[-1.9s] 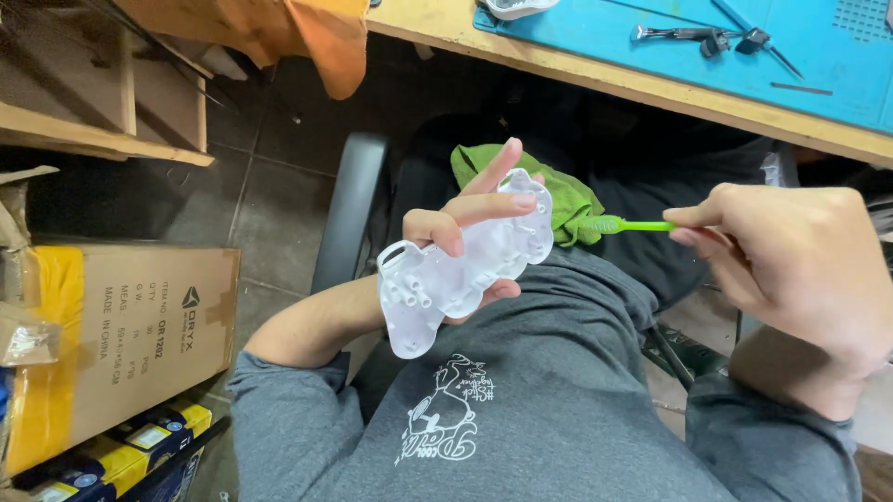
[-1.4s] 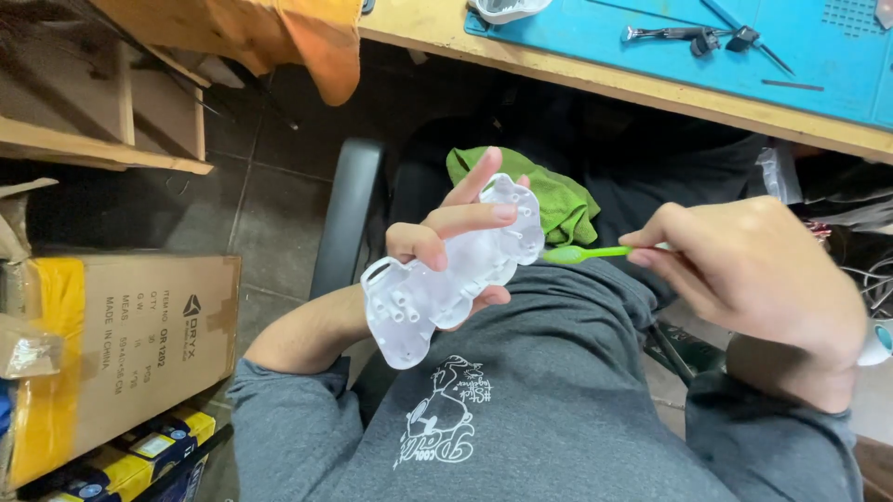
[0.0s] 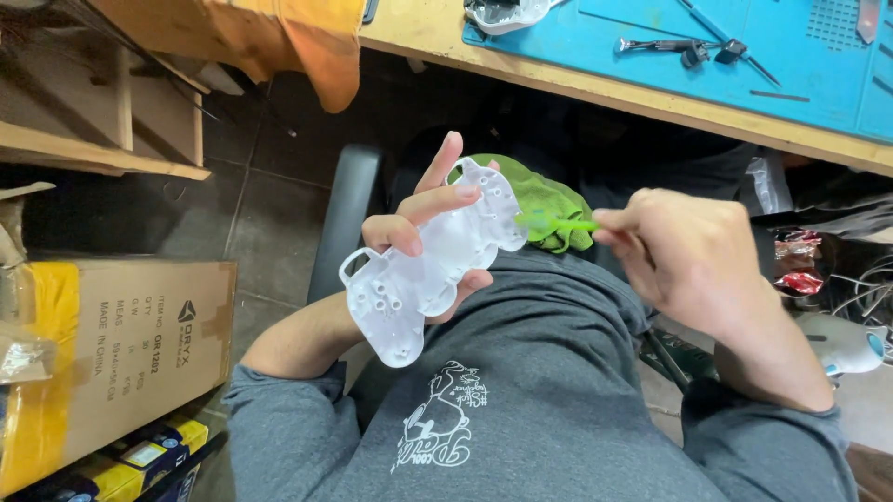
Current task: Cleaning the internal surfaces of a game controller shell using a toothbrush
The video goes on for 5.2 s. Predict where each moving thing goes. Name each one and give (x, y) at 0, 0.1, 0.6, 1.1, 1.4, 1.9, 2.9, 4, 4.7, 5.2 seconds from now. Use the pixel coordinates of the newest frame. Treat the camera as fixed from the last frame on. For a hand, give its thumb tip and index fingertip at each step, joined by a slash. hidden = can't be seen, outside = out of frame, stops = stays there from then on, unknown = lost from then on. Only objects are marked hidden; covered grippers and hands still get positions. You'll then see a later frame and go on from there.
white game controller shell: (437, 261) (435, 253) (443, 238) (460, 244) (463, 249) (470, 243) (484, 260) (493, 276) (483, 268) (498, 277)
green toothbrush: (583, 224) (604, 208) (593, 219) (586, 240) (652, 170) (609, 196) (608, 209) (577, 238) (629, 206) (590, 235)
left hand: (476, 279)/(425, 249) (472, 274)/(420, 238) (481, 258)/(447, 211) (498, 271)/(472, 223) (502, 280)/(485, 235) (507, 281)/(516, 199) (533, 286)/(547, 214) (537, 313)/(539, 249) (515, 305)/(509, 240) (533, 318)/(541, 240)
right hand: (598, 227)/(613, 229) (628, 209)/(629, 207) (612, 214)/(617, 219) (604, 230)/(610, 236) (678, 161)/(682, 172) (627, 192)/(634, 192) (617, 208)/(628, 206) (590, 235)/(591, 221) (648, 201)/(661, 192) (607, 233)/(618, 220)

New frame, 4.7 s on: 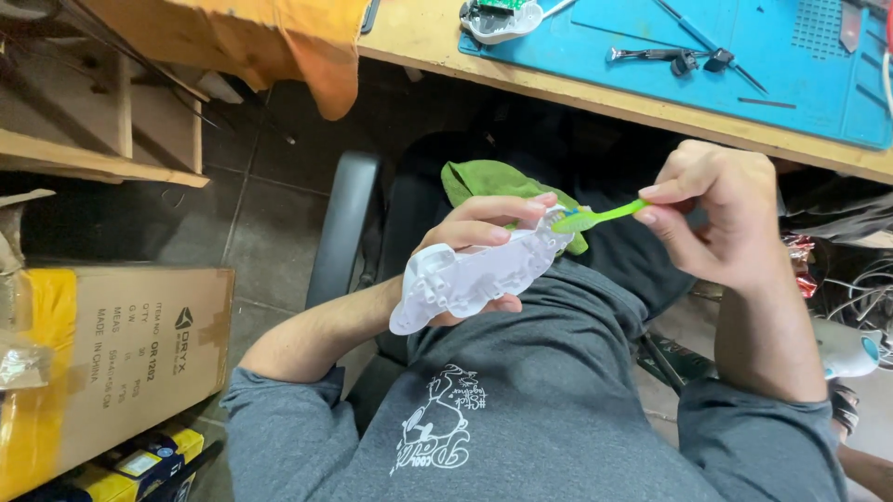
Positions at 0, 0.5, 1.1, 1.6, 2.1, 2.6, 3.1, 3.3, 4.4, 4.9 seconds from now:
white game controller shell: (481, 272) (496, 281) (501, 238) (500, 231) (503, 240) (516, 225) (513, 237) (505, 240) (496, 241) (503, 238)
green toothbrush: (624, 211) (586, 240) (595, 210) (589, 221) (674, 161) (613, 201) (625, 208) (659, 163) (578, 250) (569, 265)
left hand: (513, 308)/(507, 244) (531, 321)/(538, 244) (511, 284)/(529, 192) (486, 245)/(536, 223) (489, 257)/(540, 269) (525, 268)/(514, 283) (504, 255)/(542, 275) (482, 243)/(553, 238) (471, 224)/(552, 228) (478, 224)/(536, 258)
right hand: (642, 206)/(654, 197) (603, 237)/(613, 225) (608, 207)/(625, 199) (600, 212)/(610, 207) (695, 161)/(717, 156) (623, 193)/(645, 205) (641, 209)/(657, 207) (675, 169)/(694, 166) (592, 253)/(600, 245) (585, 267)/(595, 261)

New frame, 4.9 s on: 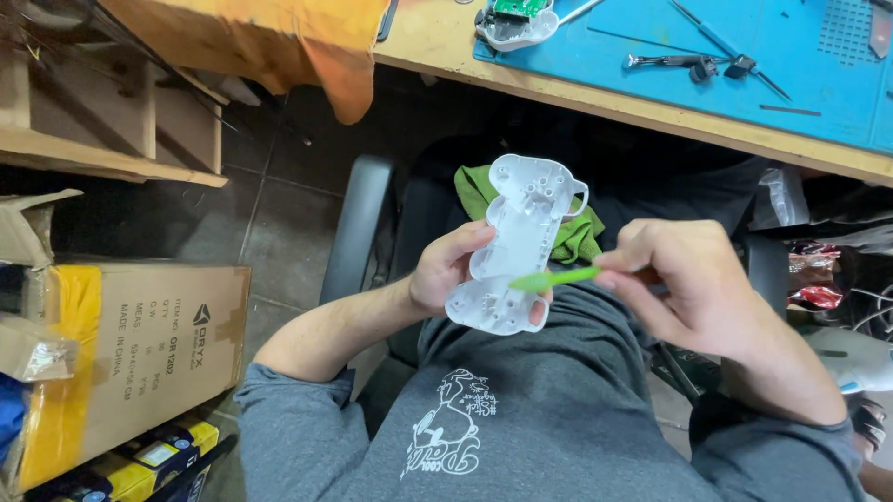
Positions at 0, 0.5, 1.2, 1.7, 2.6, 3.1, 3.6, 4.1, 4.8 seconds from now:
white game controller shell: (516, 244) (498, 217) (440, 191) (445, 200) (500, 215) (530, 242) (525, 233) (516, 218) (554, 377)
green toothbrush: (583, 273) (603, 266) (553, 237) (518, 275) (541, 254) (545, 256) (562, 242) (544, 251) (573, 273)
left hand: (491, 230)/(549, 265) (475, 202)/(537, 212) (420, 195)/(463, 172) (421, 190)/(455, 170) (494, 197)/(540, 228) (529, 228)/(567, 259) (520, 214)/(567, 246) (505, 209)/(533, 193) (581, 355)/(596, 372)
right hand: (599, 276)/(609, 270) (622, 268)/(646, 266) (563, 244)/(567, 236) (522, 278)/(527, 270) (552, 255)/(558, 248) (566, 248)/(560, 249) (578, 239)/(583, 243) (555, 249)/(563, 240) (565, 287)/(587, 266)

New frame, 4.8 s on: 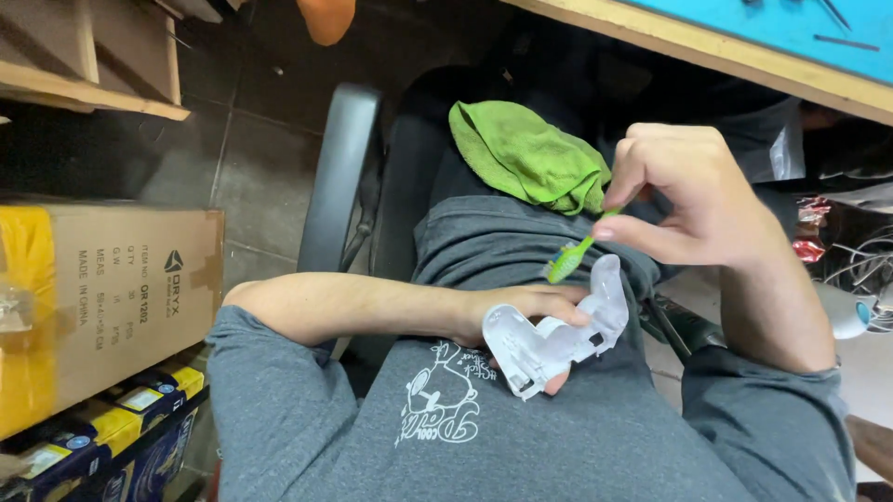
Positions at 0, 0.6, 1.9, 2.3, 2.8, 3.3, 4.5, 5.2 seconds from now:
green toothbrush: (593, 234) (575, 259) (556, 296) (564, 260) (563, 264) (542, 284) (576, 250) (561, 300)
left hand: (590, 320)/(601, 336) (595, 329)/(598, 342) (593, 320)/(595, 357) (597, 309)/(578, 370) (596, 309)/(596, 348) (599, 319)/(560, 369) (604, 339)/(584, 364) (599, 341)/(551, 374)
right hand: (583, 250)/(608, 226) (563, 268)/(584, 242) (540, 314)/(548, 290) (551, 265)/(563, 239) (555, 266)/(567, 241) (534, 286)/(555, 263) (568, 261)/(592, 226) (559, 319)/(571, 280)

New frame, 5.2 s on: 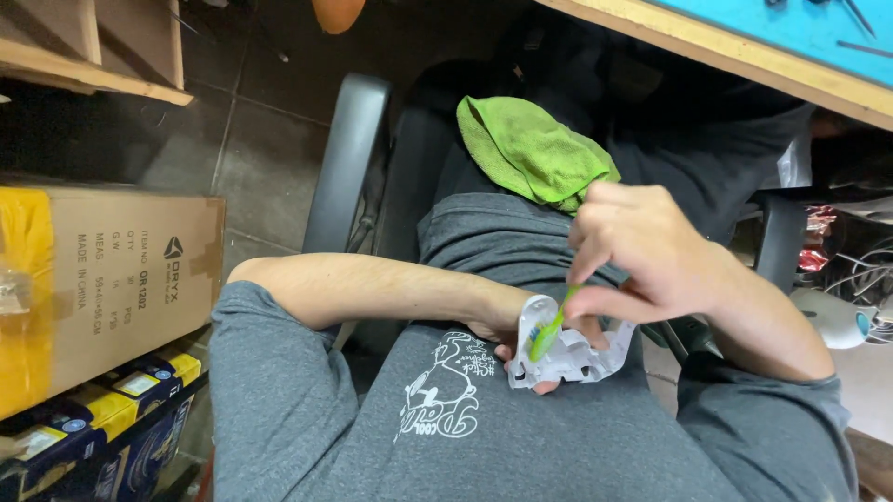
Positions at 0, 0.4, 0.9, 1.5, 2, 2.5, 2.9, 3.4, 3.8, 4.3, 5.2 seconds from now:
white game controller shell: (569, 351) (568, 350) (567, 348) (565, 345) (557, 342) (549, 351) (550, 348) (561, 365) (563, 366) (565, 359) (547, 342)
green toothbrush: (567, 301) (560, 240) (556, 236) (572, 255) (643, 238) (645, 274) (674, 226) (640, 297) (652, 251) (681, 264) (691, 217)
left hand: (604, 343)/(553, 375) (610, 336)/(567, 374) (608, 335)/(564, 372) (594, 325)/(559, 372) (584, 334)/(613, 344) (576, 353)/(634, 335) (573, 348)/(630, 335) (579, 362)/(624, 398) (581, 367)/(636, 398) (582, 355)/(641, 385) (553, 345)/(635, 336)
right hand: (564, 320)/(578, 281) (553, 247)/(571, 223) (547, 236)/(575, 217) (564, 262)/(578, 232) (646, 236)/(663, 209) (634, 301)/(646, 252) (649, 245)/(687, 202) (641, 337)/(632, 281) (639, 283)/(652, 233) (667, 300)/(682, 252) (671, 240)/(711, 197)

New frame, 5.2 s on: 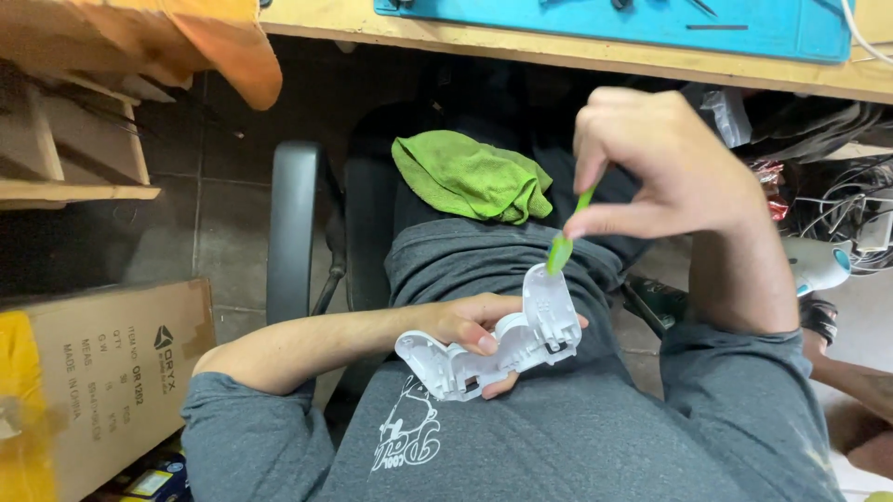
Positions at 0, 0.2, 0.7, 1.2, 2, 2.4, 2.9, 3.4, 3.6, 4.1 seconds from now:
white game controller shell: (494, 351) (493, 355) (495, 336) (489, 330) (481, 328) (469, 314) (450, 296) (426, 253) (407, 248) (398, 243)
green toothbrush: (579, 212) (585, 233) (578, 222) (577, 235) (565, 212) (558, 255) (551, 184) (533, 235) (510, 242) (515, 234)
left hand: (493, 354)/(579, 327) (492, 360)/(580, 327) (490, 359)/(566, 297) (490, 364)/(535, 273) (477, 364)/(507, 261) (463, 348)/(480, 234) (443, 326)/(463, 212) (418, 263)/(412, 154) (397, 260)/(379, 146) (378, 232)/(408, 170)
right hand: (566, 236)/(593, 191) (575, 264)/(593, 213) (568, 238)/(593, 194) (572, 242)/(582, 200) (558, 227)/(576, 184) (555, 272)/(565, 224) (541, 193)/(571, 157) (530, 236)/(551, 204) (499, 248)/(524, 217) (497, 239)/(520, 206)

